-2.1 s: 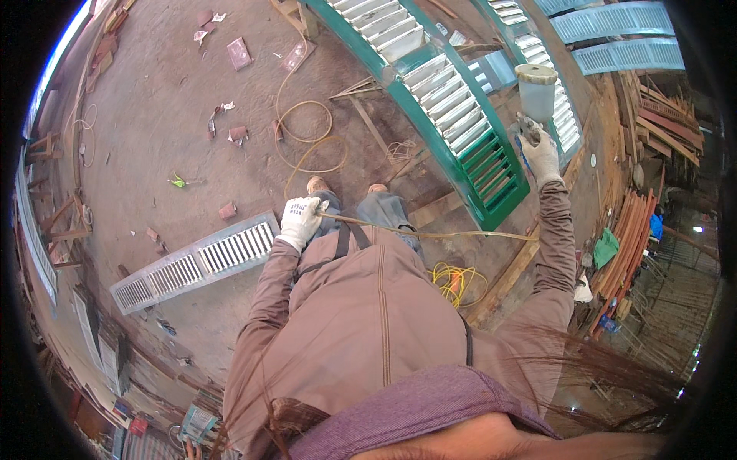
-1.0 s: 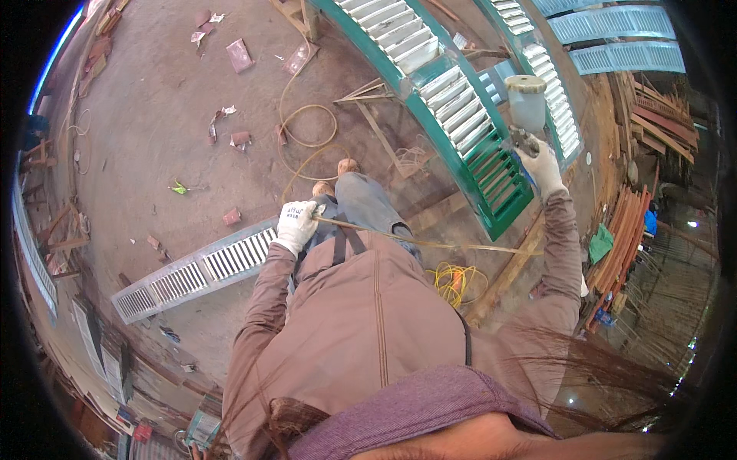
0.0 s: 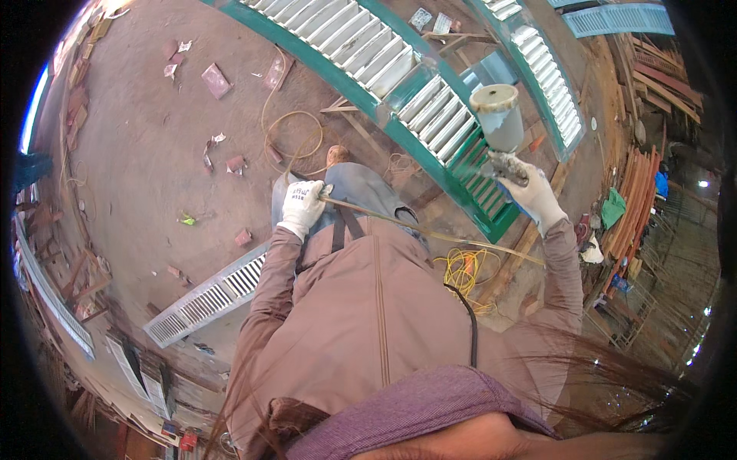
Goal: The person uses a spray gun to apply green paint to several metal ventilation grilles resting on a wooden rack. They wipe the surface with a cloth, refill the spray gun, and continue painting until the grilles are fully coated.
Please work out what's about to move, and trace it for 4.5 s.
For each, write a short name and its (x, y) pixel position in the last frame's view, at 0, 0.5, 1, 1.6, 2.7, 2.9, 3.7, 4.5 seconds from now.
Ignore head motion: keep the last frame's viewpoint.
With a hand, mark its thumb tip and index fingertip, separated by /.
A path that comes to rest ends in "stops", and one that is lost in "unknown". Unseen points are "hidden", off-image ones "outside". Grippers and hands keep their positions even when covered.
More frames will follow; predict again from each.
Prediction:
spray gun with paint cup: (503, 143) (516, 104) (488, 132) (500, 98) (477, 103) (476, 82) (457, 75) (439, 70)
yellowish air hose: (348, 206) (322, 200) (307, 193) (301, 187) (298, 182) (298, 182) (293, 181) (282, 177)
left hand: (328, 190)/(319, 194) (303, 184)/(294, 185) (287, 177)/(277, 181) (282, 174)/(272, 178) (277, 170)/(268, 174) (276, 170)/(268, 174) (270, 172)/(265, 174) (260, 168)/(253, 173)
right hand: (499, 177)/(499, 158) (501, 136)/(511, 119) (479, 165)/(488, 146) (489, 130)/(500, 114) (472, 136)/(482, 118) (468, 117)/(478, 98) (452, 106)/(462, 91) (440, 101)/(452, 83)

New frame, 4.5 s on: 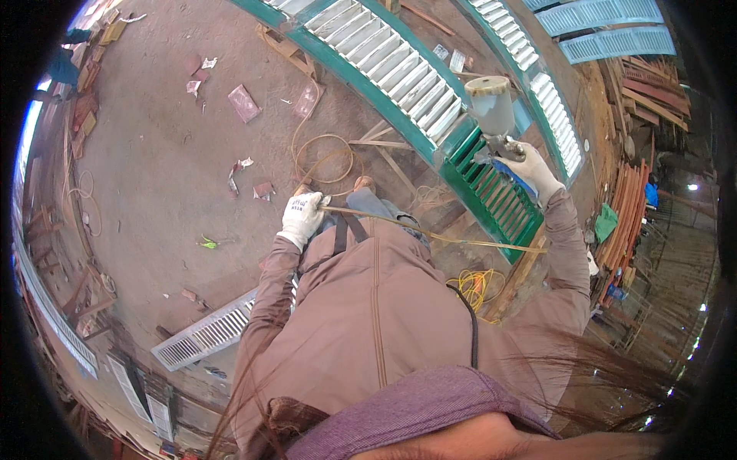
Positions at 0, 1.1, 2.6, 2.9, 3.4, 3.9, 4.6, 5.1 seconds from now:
spray gun with paint cup: (496, 130) (503, 98) (466, 96) (488, 66) (453, 78) (472, 53) (461, 46) (435, 52)
yellowish air hose: (349, 210) (319, 220) (308, 168) (292, 166) (285, 160) (281, 160) (277, 153) (272, 149)
left hand: (328, 201)/(319, 205) (295, 206)/(290, 206) (294, 151)/(285, 155) (275, 150)/(268, 152) (268, 146)/(263, 147) (260, 147)/(258, 144) (259, 138)/(254, 138) (252, 136)/(250, 134)
right hand: (498, 157)/(503, 140) (489, 123)/(503, 115) (461, 125)/(468, 111) (475, 94)/(487, 80) (446, 104)/(460, 94) (455, 80)/(468, 66) (443, 72)/(458, 61) (422, 79)/(438, 72)

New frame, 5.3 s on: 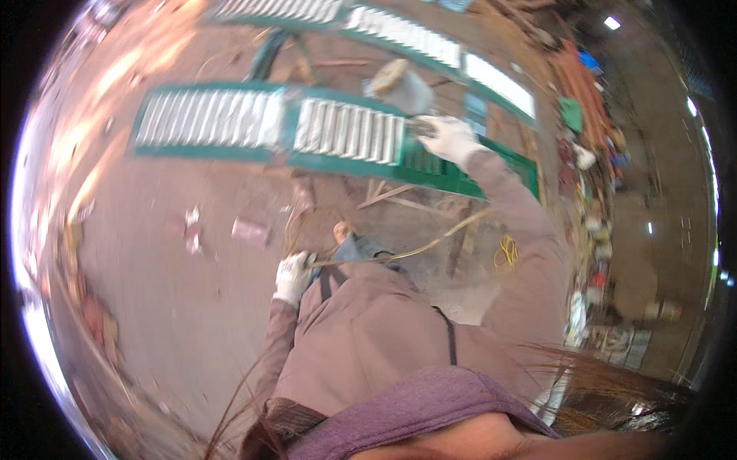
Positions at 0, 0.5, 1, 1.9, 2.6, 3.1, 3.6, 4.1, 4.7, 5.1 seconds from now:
spray gun with paint cup: (410, 103) (400, 114) (452, 123) (431, 93) (417, 105) (407, 93) (405, 82) (395, 104) (381, 79) (371, 93)
yellowish air hose: (340, 262) (318, 263) (336, 266) (361, 261) (362, 268) (359, 268) (353, 268) (346, 267) (340, 272) (330, 268)
left hand: (315, 261)/(309, 261) (294, 260)/(291, 260) (318, 265)/(312, 264) (342, 269)/(335, 266) (343, 273)/(335, 265) (339, 277)/(331, 267) (332, 274)/(326, 269) (325, 277)/(318, 269) (317, 281)/(311, 274) (308, 279)/(302, 271)
right hand: (419, 136)/(419, 121) (391, 152)/(395, 134) (447, 160)/(440, 136) (436, 123)/(433, 106) (430, 129)/(424, 112) (415, 120)/(412, 103) (413, 110)/(409, 92) (410, 131)/(406, 113) (391, 107)/(387, 89) (383, 119)/(381, 97)

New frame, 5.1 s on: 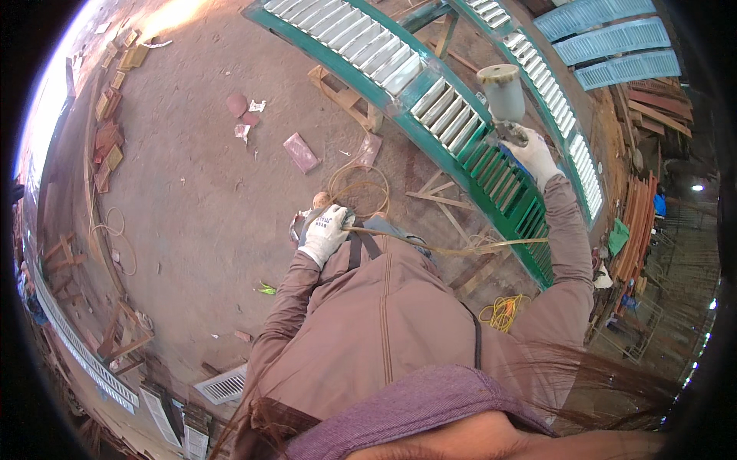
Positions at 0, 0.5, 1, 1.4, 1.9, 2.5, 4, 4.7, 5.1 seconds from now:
spray gun with paint cup: (507, 115) (505, 105) (514, 92) (493, 104) (509, 78) (480, 89) (465, 85) (453, 69) (468, 43)
yellowish air hose: (372, 231) (354, 228) (360, 223) (375, 213) (383, 204) (333, 197) (316, 186) (308, 182) (303, 179)
left hand: (346, 228)/(345, 218) (331, 222)/(329, 214) (334, 214)/(334, 204) (353, 200)/(351, 193) (363, 193)/(361, 186) (312, 180)/(312, 172) (294, 170)/(296, 162) (286, 166)/(289, 159) (281, 166)/(285, 157)
right hand: (503, 142)/(510, 123) (498, 133)/(506, 116) (502, 120)/(511, 103) (492, 133)/(491, 116) (501, 107)/(504, 88) (475, 118)/(484, 103) (456, 114)/(465, 96) (444, 100)/(454, 84) (452, 70)/(464, 56)

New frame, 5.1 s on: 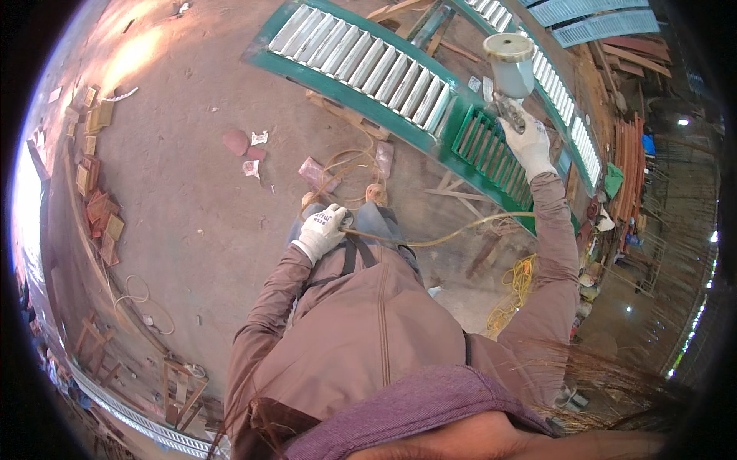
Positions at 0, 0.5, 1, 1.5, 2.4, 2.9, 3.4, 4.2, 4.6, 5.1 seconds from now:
spray gun with paint cup: (512, 92) (515, 158) (540, 118) (432, 176) (411, 213) (420, 212) (396, 185) (520, 109) (508, 89) (497, 103)
yellowish air hose: (370, 236) (370, 244) (381, 240) (402, 214) (385, 236) (408, 236) (375, 222) (344, 262) (387, 257) (386, 248)
left hand: (344, 228)/(344, 217) (350, 228)/(347, 221) (358, 232)/(360, 223) (368, 193)/(379, 189) (373, 213)/(387, 214) (383, 210)/(387, 208) (366, 184)/(373, 186) (317, 258)/(316, 244) (379, 261)/(374, 247) (379, 252)/(373, 242)
right hand: (501, 123)/(508, 105) (509, 194)/(509, 168) (518, 140)/(527, 124) (443, 220)/(442, 199) (435, 258)/(438, 248) (443, 254)/(445, 245) (389, 245)/(391, 206) (514, 148)/(514, 124) (505, 117)/(508, 102) (502, 135)/(494, 115)

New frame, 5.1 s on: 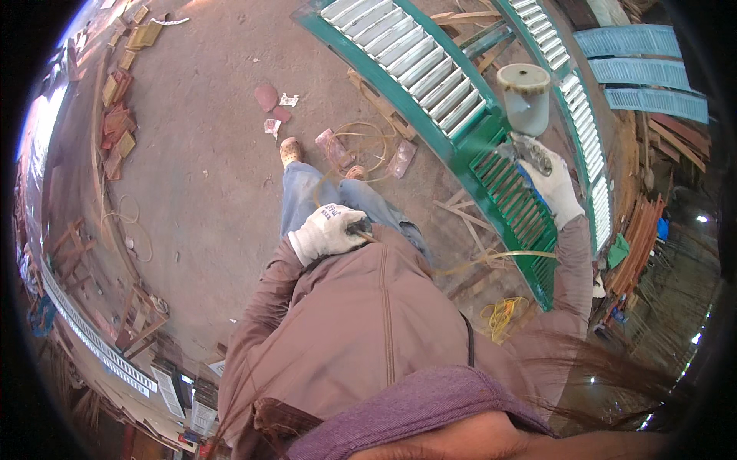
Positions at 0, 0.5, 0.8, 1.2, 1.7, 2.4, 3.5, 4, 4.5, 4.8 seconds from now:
spray gun with paint cup: (526, 129) (539, 98) (502, 113) (519, 73) (486, 91) (484, 82) (480, 56) (472, 59) (489, 30) (454, 54)
yellowish air hose: (371, 238) (332, 220) (318, 211) (307, 206) (295, 193) (286, 193) (295, 191) (312, 187) (324, 187) (305, 172)
left hand: (363, 240)/(360, 228) (322, 221)/(323, 209) (308, 212)/(312, 200) (295, 206)/(300, 194) (282, 191)/(288, 180) (275, 193)/(285, 179) (282, 188)/(290, 175) (299, 185)/(306, 172) (313, 186)/(318, 172) (291, 168)/(303, 154)
right hand: (522, 162)/(520, 140) (521, 126)/(532, 109) (493, 148)/(496, 125) (501, 102)/(512, 88) (480, 123)/(488, 104) (471, 110)/(483, 93) (469, 87)/(482, 72) (466, 93)/(474, 73) (477, 62)/(485, 43) (451, 88)/(458, 68)

